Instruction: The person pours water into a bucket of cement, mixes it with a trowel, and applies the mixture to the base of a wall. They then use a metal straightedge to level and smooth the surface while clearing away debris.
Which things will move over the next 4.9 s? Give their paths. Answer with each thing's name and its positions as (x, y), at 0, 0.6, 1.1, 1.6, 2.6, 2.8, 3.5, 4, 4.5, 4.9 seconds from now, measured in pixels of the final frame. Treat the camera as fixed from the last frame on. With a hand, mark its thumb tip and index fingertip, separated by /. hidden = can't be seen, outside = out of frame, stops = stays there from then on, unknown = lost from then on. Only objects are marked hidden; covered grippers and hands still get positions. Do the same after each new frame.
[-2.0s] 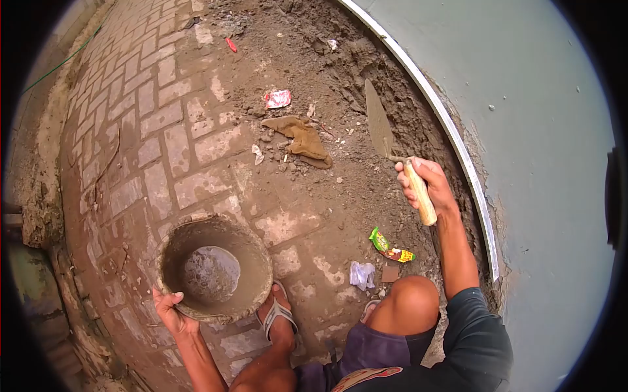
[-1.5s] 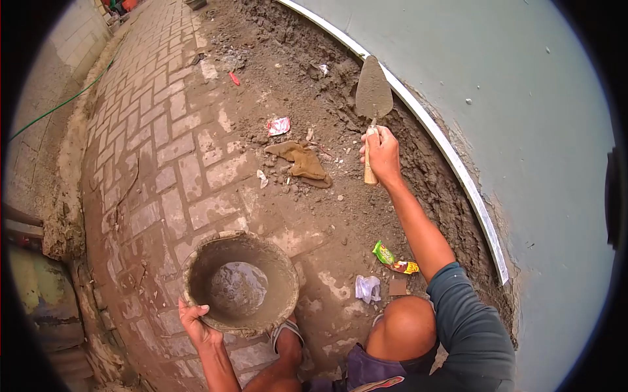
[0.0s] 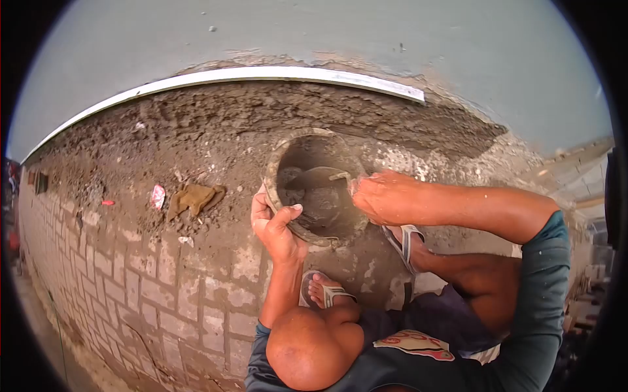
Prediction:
round mortar bucket: (316, 187) (391, 211) (411, 204) (426, 212) (371, 184) (384, 184) (433, 185) (447, 205) (430, 197) (409, 198)
wooden-handled trowel: (341, 177) (398, 236) (457, 220) (451, 229) (529, 239) (526, 217) (438, 202) (452, 227) (447, 227) (509, 232)
left hand: (298, 206)/(280, 193) (363, 223)/(356, 202) (384, 205)/(377, 175) (400, 202)/(402, 179) (346, 179)/(336, 155) (370, 177)/(344, 152) (415, 186)/(415, 166) (432, 210)/(429, 191) (410, 191)/(405, 164) (387, 187)/(385, 159)
right hand: (367, 205)/(373, 202) (409, 240)/(415, 247) (464, 230)/(461, 241) (456, 239)/(452, 251) (530, 238)/(525, 234) (526, 207)/(521, 209) (441, 217)/(442, 219) (454, 233)/(456, 240) (455, 236)/(445, 240) (513, 238)/(506, 233)

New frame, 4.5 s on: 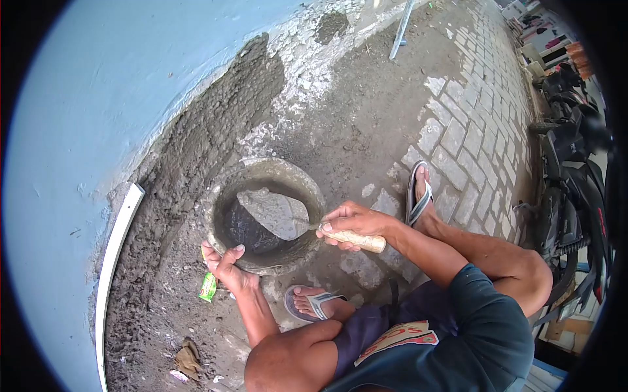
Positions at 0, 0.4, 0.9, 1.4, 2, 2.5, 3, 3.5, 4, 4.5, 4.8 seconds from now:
round mortar bucket: (266, 216) (258, 227) (260, 217) (253, 219) (263, 229) (255, 216) (257, 222) (258, 218) (244, 237) (241, 244) (251, 237)
wooden-handled trowel: (308, 226) (394, 126) (300, 71) (278, 225) (309, 234) (310, 214) (409, 93) (329, 107) (278, 200) (290, 222) (293, 250)
left hand: (239, 248)/(211, 229) (227, 260)/(203, 235) (232, 248)/(203, 228) (235, 248)/(209, 236) (250, 268)/(225, 254) (228, 251)/(201, 230) (228, 258)/(203, 236) (234, 254)/(206, 232) (230, 265)/(203, 252) (240, 275)/(213, 265) (241, 273)/(212, 260)
right hand: (325, 226)/(322, 235) (405, 129)/(391, 130) (279, 88)/(283, 94) (294, 237)/(295, 229) (319, 241)/(328, 240) (330, 209)/(320, 219) (407, 90)/(400, 91) (320, 114)/(318, 119) (299, 204)/(304, 197) (293, 216)/(301, 208) (307, 244)/(307, 252)

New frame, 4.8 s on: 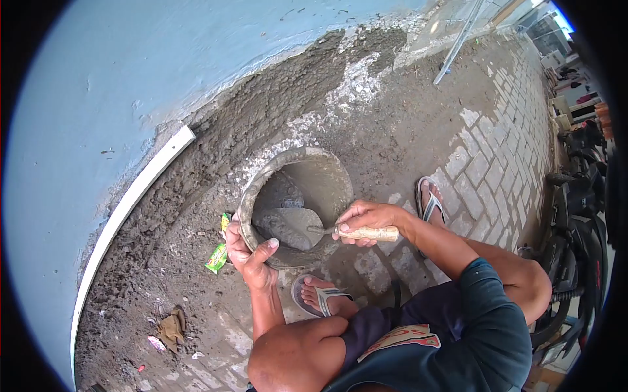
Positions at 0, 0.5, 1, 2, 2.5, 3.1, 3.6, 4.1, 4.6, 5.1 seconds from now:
round mortar bucket: (295, 207) (276, 200) (252, 225) (294, 224) (289, 211) (271, 213) (296, 225) (339, 209) (326, 210) (337, 208)
wooden-handled trowel: (327, 231) (379, 190) (334, 129) (341, 210) (328, 234) (419, 140) (333, 130) (370, 207) (348, 200) (357, 200)
left hand: (275, 241)/(248, 222) (243, 229)/(220, 205) (225, 261)/(197, 240) (277, 261)/(255, 244) (263, 243)/(241, 224) (236, 246)/(213, 218) (260, 252)/(240, 218) (298, 225)/(288, 188) (294, 228)/(279, 209) (274, 237)/(260, 225)
right hand: (343, 228)/(339, 237) (398, 192)/(382, 191) (329, 126)/(327, 128) (342, 220)/(354, 213) (347, 232)/(339, 241) (428, 147)/(416, 142) (336, 161)/(336, 163) (411, 222)/(413, 210) (412, 176)/(400, 163) (420, 128)/(417, 135)

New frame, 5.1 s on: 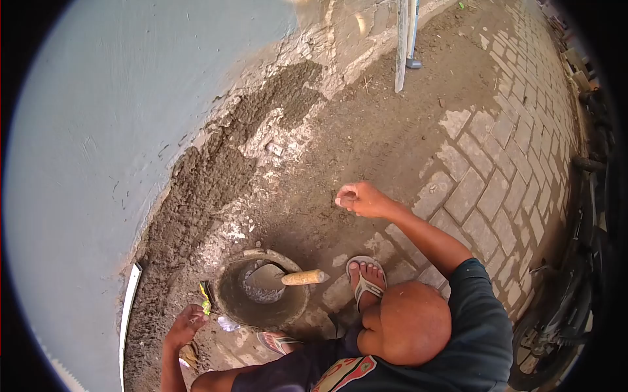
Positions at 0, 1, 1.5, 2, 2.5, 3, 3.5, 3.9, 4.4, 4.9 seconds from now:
cement-stained metal straightedge: (402, 20) (402, 20) (402, 20) (393, 5) (298, 22) (182, 123) (117, 235) (193, 106) (208, 183) (192, 158)
left hand: (206, 320)/(201, 309) (208, 368)/(199, 360) (211, 363)/(204, 355) (209, 354)/(205, 343) (215, 327)/(209, 314) (218, 338)/(211, 327) (206, 364)/(198, 355) outside/(195, 389) (173, 299)/(178, 278) (136, 264)/(140, 255)
right hand: (339, 198)/(343, 200) (275, 152)/(285, 151) (278, 153)/(288, 149) (399, 2)/outside outside (217, 65)/(221, 12) (105, 218)/(89, 167) (217, 29)/outside (295, 48)/(287, 25) (202, 126)/(205, 142)

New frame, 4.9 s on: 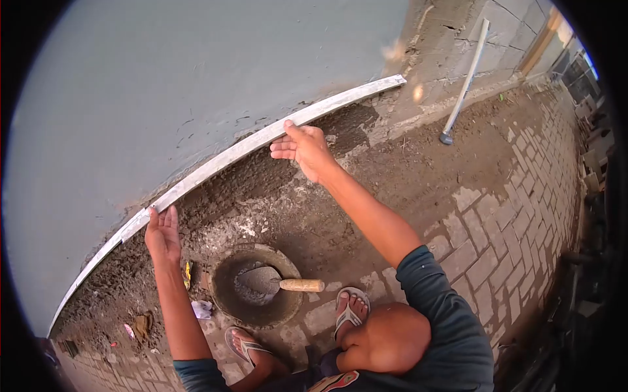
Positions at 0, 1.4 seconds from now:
cement-stained metal straightedge: (260, 139) (237, 149)

